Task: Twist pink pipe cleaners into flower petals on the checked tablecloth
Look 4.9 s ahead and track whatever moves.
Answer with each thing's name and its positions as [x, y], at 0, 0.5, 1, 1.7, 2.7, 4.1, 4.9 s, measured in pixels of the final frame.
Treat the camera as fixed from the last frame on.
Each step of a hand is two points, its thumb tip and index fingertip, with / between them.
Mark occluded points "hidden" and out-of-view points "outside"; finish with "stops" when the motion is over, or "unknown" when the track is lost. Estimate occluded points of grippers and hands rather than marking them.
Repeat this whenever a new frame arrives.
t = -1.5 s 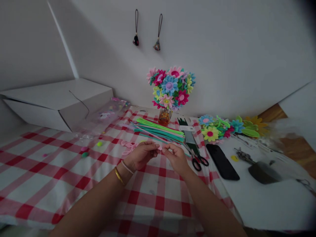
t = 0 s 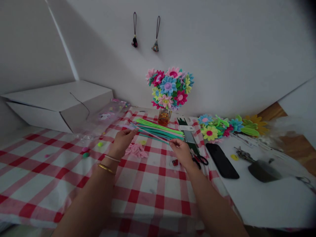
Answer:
teal pipe cleaner: hidden hidden [160, 135] [162, 156] [161, 157] [162, 161] [159, 159]
left hand: [138, 129]/[133, 137] [145, 153]/[146, 154] [150, 138]/[154, 133] [162, 151]/[163, 152] [164, 154]/[165, 155] stops
right hand: [171, 142]/[169, 142] [176, 148]/[174, 148] [176, 141]/[174, 141] [166, 149]/[168, 149] [164, 155]/[165, 153] [172, 146]/[170, 144] [172, 144]/[170, 142]

